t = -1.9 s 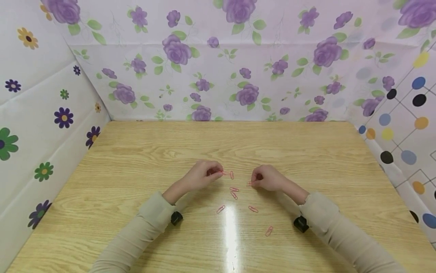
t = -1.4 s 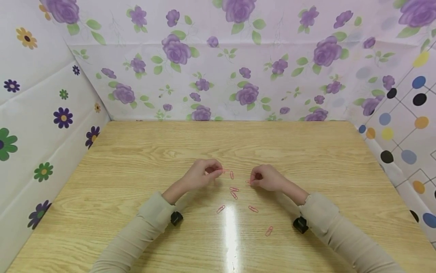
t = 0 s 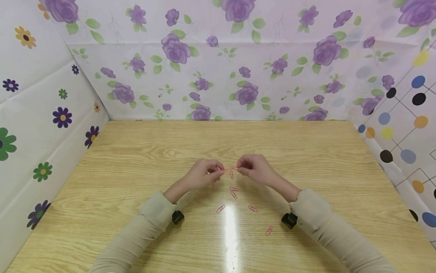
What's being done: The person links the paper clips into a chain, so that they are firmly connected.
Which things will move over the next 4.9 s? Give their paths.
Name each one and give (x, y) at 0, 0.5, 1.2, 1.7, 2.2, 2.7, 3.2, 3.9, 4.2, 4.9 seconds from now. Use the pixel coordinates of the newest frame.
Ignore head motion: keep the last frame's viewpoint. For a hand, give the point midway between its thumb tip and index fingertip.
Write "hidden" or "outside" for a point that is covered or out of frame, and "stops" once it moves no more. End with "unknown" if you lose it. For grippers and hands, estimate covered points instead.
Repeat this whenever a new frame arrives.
pink paper clip chain: (221, 172) (222, 171) (223, 173) (222, 174) (223, 171) (220, 174) (216, 181) (217, 177) stops

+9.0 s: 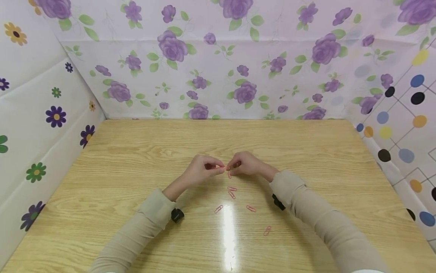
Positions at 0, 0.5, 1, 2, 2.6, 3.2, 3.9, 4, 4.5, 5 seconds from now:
right hand: (225, 170) (229, 171) (231, 170) (233, 171) (235, 171) (229, 172) (235, 177) (238, 180) (249, 202) (249, 207)

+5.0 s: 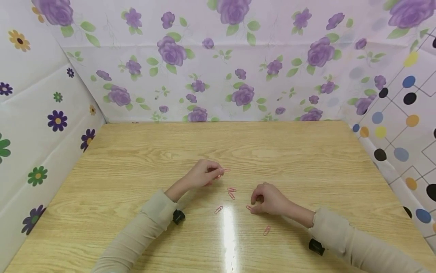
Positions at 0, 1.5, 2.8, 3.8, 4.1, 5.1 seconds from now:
pink paper clip: (249, 208) (243, 173) (229, 166) (233, 169) (232, 169) (230, 172)
right hand: (249, 207) (242, 172) (230, 163) (234, 167) (233, 166) (254, 199)

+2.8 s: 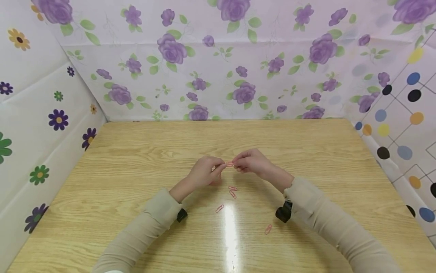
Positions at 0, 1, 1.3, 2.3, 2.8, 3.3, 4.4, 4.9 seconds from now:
pink paper clip chain: (217, 179) (217, 180) (224, 182) (226, 179) stops
pink paper clip: (268, 229) (268, 229) (268, 229) (268, 229) (268, 229) (267, 229) (260, 202) (255, 179)
right hand: (231, 162) (235, 166) (234, 165) (255, 198) (263, 220) (263, 226) (257, 198) (252, 178)

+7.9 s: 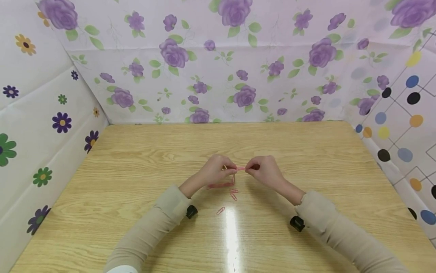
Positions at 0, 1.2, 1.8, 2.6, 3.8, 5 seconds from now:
pink paper clip chain: (231, 183) (234, 183) (230, 178) (224, 173) (225, 177) (230, 175)
pink paper clip: (242, 168) (244, 166) (232, 157) (223, 150) (228, 155) hidden
pink paper clip: (234, 190) (234, 190) (234, 190) (231, 190) (236, 160) (234, 157)
left hand: (234, 169) (239, 168) (228, 159) (219, 151) (223, 155) (230, 156)
right hand: (242, 169) (243, 167) (240, 177) (227, 189) (236, 160) (233, 156)

